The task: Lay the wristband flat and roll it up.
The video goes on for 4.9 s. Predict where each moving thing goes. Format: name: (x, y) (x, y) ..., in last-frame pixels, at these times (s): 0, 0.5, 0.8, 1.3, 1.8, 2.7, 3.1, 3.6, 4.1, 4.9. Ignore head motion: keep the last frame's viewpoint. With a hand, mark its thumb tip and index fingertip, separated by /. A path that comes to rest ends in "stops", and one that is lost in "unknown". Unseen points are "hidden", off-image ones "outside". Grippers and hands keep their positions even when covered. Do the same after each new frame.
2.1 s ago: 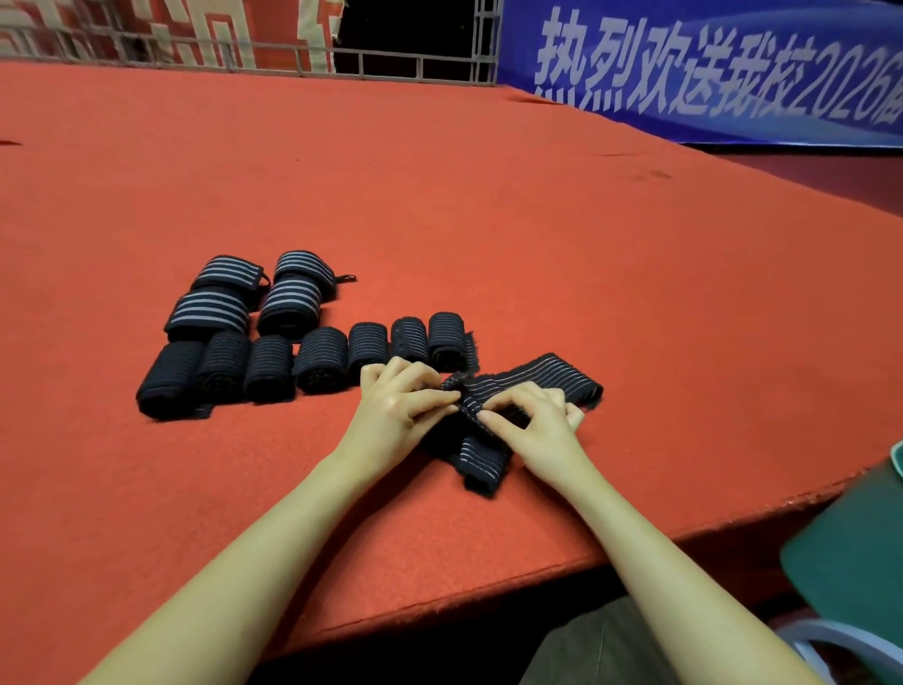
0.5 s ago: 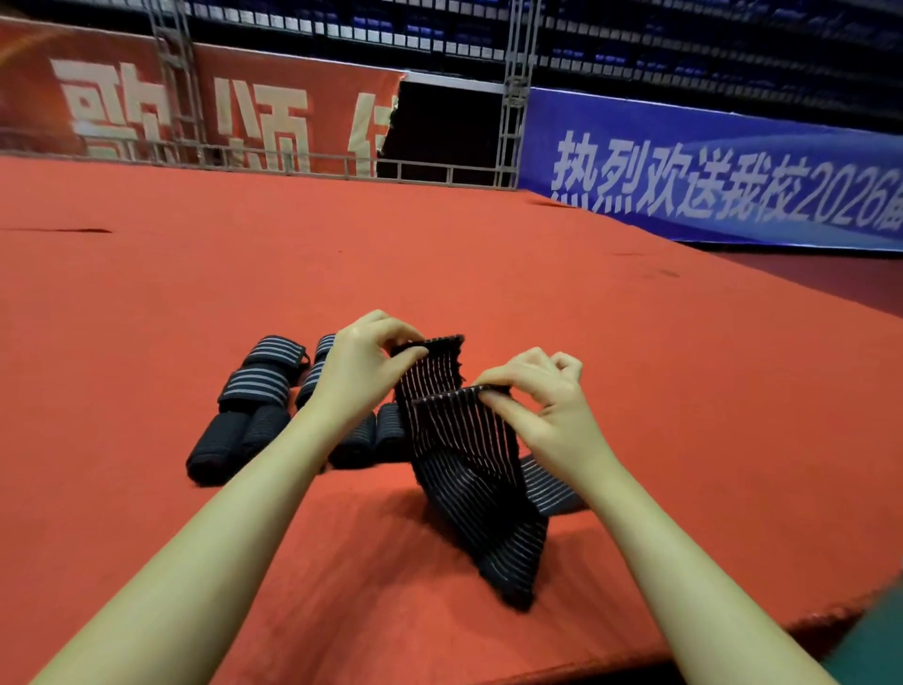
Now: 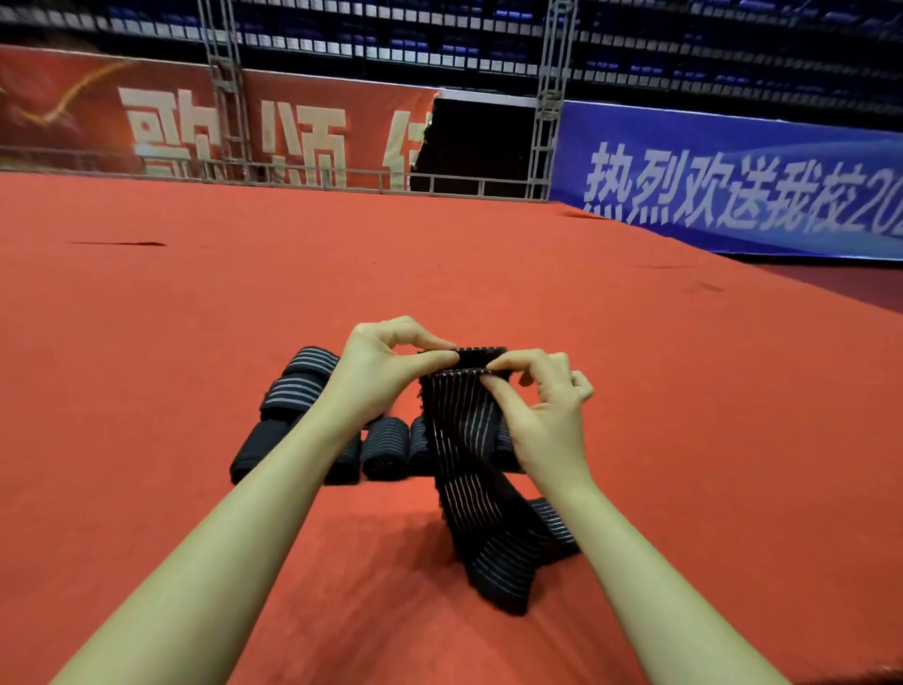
black thin-striped wristband: (477, 473) (470, 472) (467, 470) (474, 466) (495, 394) (468, 361) (484, 361) (490, 382) (469, 405) (469, 421)
left hand: (452, 357)/(454, 353) (441, 373)/(446, 346) (437, 355)/(444, 350) (449, 344)/(451, 339) (467, 222)/(467, 217) (460, 197)/(466, 188) (468, 190)/(471, 181) (466, 232)/(477, 214) (456, 281)/(460, 262) (440, 327)/(452, 314)
right hand: (483, 370)/(489, 368) (476, 360)/(479, 351) (488, 360)/(487, 356) (490, 346)/(488, 341) (513, 282)/(540, 268) (519, 233)/(531, 206) (524, 212)/(529, 196) (535, 239)/(531, 218) (512, 286)/(501, 272) (498, 320)/(491, 311)

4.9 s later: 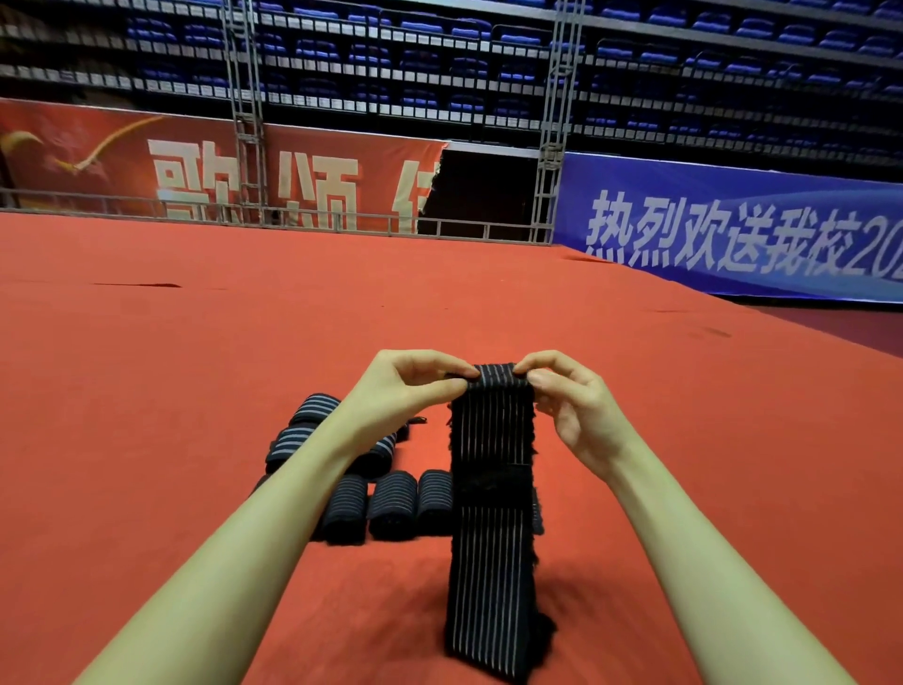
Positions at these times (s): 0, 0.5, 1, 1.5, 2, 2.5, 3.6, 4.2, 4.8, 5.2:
black thin-striped wristband: (492, 487) (492, 486) (488, 491) (483, 496) (464, 486) (461, 487) (463, 477) (459, 473) (461, 452) (463, 458)
left hand: (463, 388)/(476, 376) (460, 385)/(466, 372) (456, 405)/(460, 392) (447, 403)/(455, 392) (462, 411)/(467, 393) (451, 426)/(452, 399) (442, 439)/(450, 403) (445, 426)/(450, 406) (445, 435)/(443, 411) (441, 432)/(446, 414)
right hand: (522, 382)/(515, 373) (512, 392)/(509, 375) (504, 404)/(500, 372) (502, 402)/(496, 389) (510, 419)/(504, 402) (502, 409)/(487, 409) (490, 428)/(484, 413) (498, 431)/(484, 409) (491, 438)/(484, 418) (490, 440)/(483, 425)

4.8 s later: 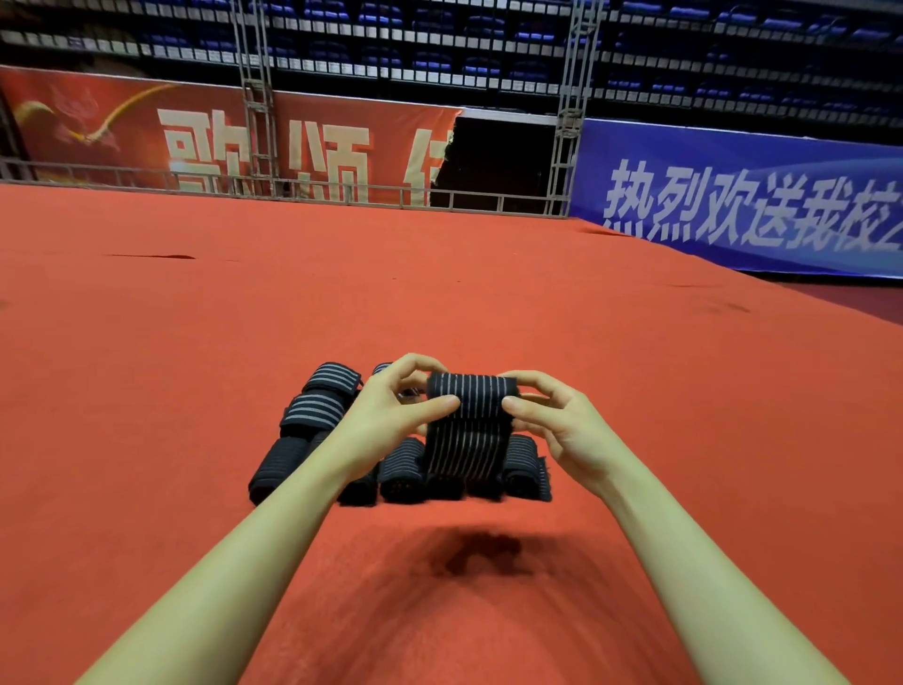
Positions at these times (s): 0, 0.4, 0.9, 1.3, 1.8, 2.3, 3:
black thin-striped wristband: (470, 417) (472, 423) (470, 425) (470, 409) (467, 407) (470, 438) (461, 435)
left hand: (455, 399)/(452, 376) (450, 396)/(456, 378) (454, 411)/(455, 384) (462, 412)/(462, 379) (455, 431)/(461, 389) (475, 464)/(472, 412) (473, 450)/(451, 411)
right hand: (501, 403)/(494, 384) (500, 406)/(493, 391) (499, 407)/(491, 393) (502, 405)/(494, 396) (496, 409)/(489, 392) (495, 427)/(486, 401) (530, 444)/(543, 443)

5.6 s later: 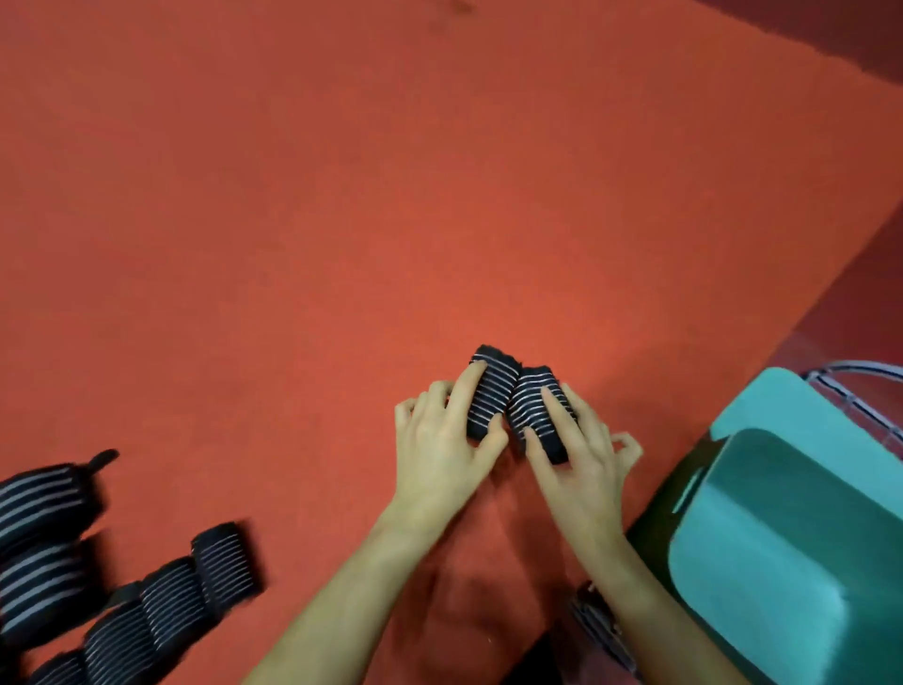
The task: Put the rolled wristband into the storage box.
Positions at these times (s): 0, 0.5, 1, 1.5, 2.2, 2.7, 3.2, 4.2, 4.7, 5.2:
black thin-striped wristband: (491, 390) (769, 496) (724, 529) (691, 511) (664, 494) stops
black thin-striped rolled wristband: (540, 411) (799, 540) (749, 559) (721, 549) (692, 514) stops
black thin-striped rolled wristband: (176, 600) (176, 600) (176, 600) (176, 600) (176, 600) (176, 600) (176, 600) (226, 552) (435, 522) (902, 594)
black thin-striped rolled wristband: (226, 565) (226, 565) (226, 565) (226, 565) (226, 565) (226, 565) (226, 565) (299, 541) (502, 517) outside
left hand: (492, 410)/(473, 359) (832, 517)/(816, 453) (758, 543)/(752, 497) (750, 555)/(734, 507) (830, 552)/(818, 511) (549, 501)/(539, 452) (232, 564)/(208, 516) (260, 566)/(235, 515) (457, 537)/(442, 467) (881, 619)/(869, 551)
right hand: (532, 426)/(542, 388) (820, 536)/(842, 511) (770, 564)/(792, 547) (741, 558)/(773, 541) (817, 579)/(825, 546) (602, 498)/(597, 464) (278, 517)/(289, 476) (310, 553)/(312, 499) (496, 528)/(520, 465) (871, 621)/outside

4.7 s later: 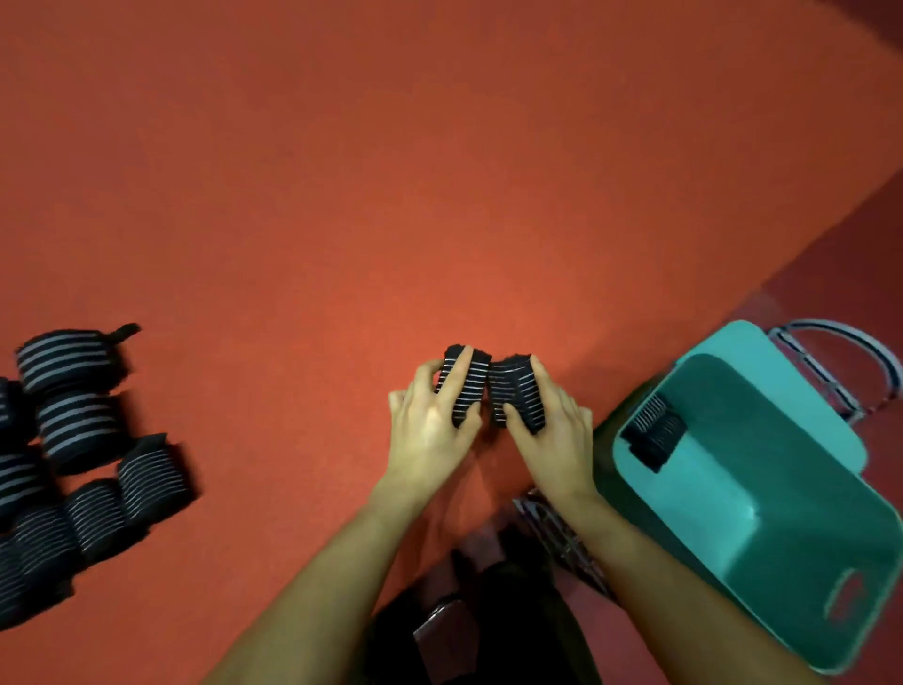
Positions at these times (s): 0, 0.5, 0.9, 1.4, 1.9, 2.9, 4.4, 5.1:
black thin-striped rolled wristband: (463, 381) (735, 463) (715, 491) (688, 479) (694, 469) stops
black thin-striped rolled wristband: (515, 391) (770, 496) (748, 524) (714, 502) stops
black thin-striped rolled wristband: (102, 520) (102, 520) (102, 520) (102, 520) (102, 520) (102, 520) (99, 468) (493, 382)
black thin-striped rolled wristband: (154, 482) (154, 482) (154, 482) (154, 482) (154, 482) (154, 482) (143, 452) (546, 397)
left hand: (475, 404)/(467, 347) (809, 498)/(812, 452) (776, 506)/(781, 467) (738, 495)/(749, 463) (760, 489)/(779, 457) (324, 450)/(314, 418) (217, 473)/(180, 428) (491, 412)/(486, 350)
right hand: (509, 401)/(533, 356) (800, 505)/(841, 486) (775, 522)/(805, 533) (755, 516)/(775, 501) (767, 514)/(793, 497) (383, 412)/(376, 378) (256, 444)/(251, 393) (524, 404)/(556, 357)

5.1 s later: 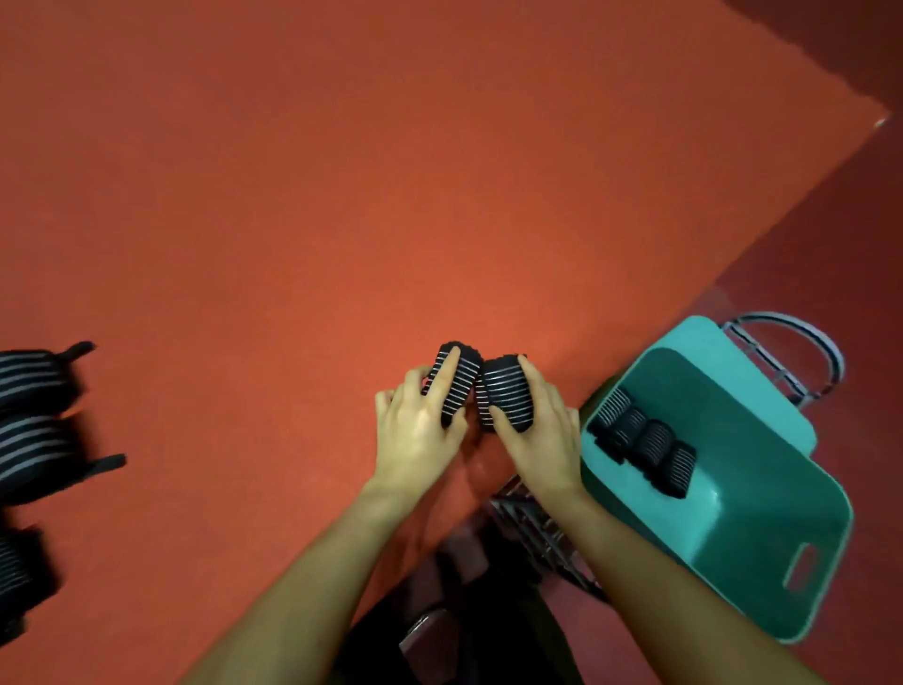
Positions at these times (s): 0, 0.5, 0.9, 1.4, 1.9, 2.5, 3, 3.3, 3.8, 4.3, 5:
black thin-striped rolled wristband: (453, 380) (740, 469) (756, 502) (747, 520) (753, 538) stops
black thin-striped rolled wristband: (505, 393) (786, 502) (805, 531) (781, 548) (809, 594) (809, 594) hidden hidden hidden hidden hidden
black thin-striped rolled wristband: (79, 508) (79, 508) (79, 508) (79, 508) (79, 508) (79, 508) (79, 508) (68, 511) (79, 531) (197, 517) (275, 424)
black thin-striped rolled wristband: (20, 568) (20, 568) (20, 568) (20, 568) (20, 568) (20, 568) (20, 568) outside outside (108, 526) (240, 433)
left hand: (459, 414)/(452, 353) (734, 489)/(745, 434) (767, 520)/(754, 477) (737, 526)/(758, 507) (751, 505)/(758, 480) (479, 408)/(472, 368) (116, 510)/(99, 482) (56, 529)/(18, 494) (66, 545)/(25, 516) (208, 542)/(172, 511) (273, 448)/(257, 411)
right hand: (491, 405)/(521, 357) (749, 508)/(784, 511) (770, 532)/(797, 535) (750, 546)/(760, 518) (755, 533)/(768, 506) (519, 407)/(509, 377) (159, 469)/(145, 437) (62, 508)/(55, 466) (80, 532)/(57, 483) (216, 511)/(196, 461) (310, 445)/(300, 398)

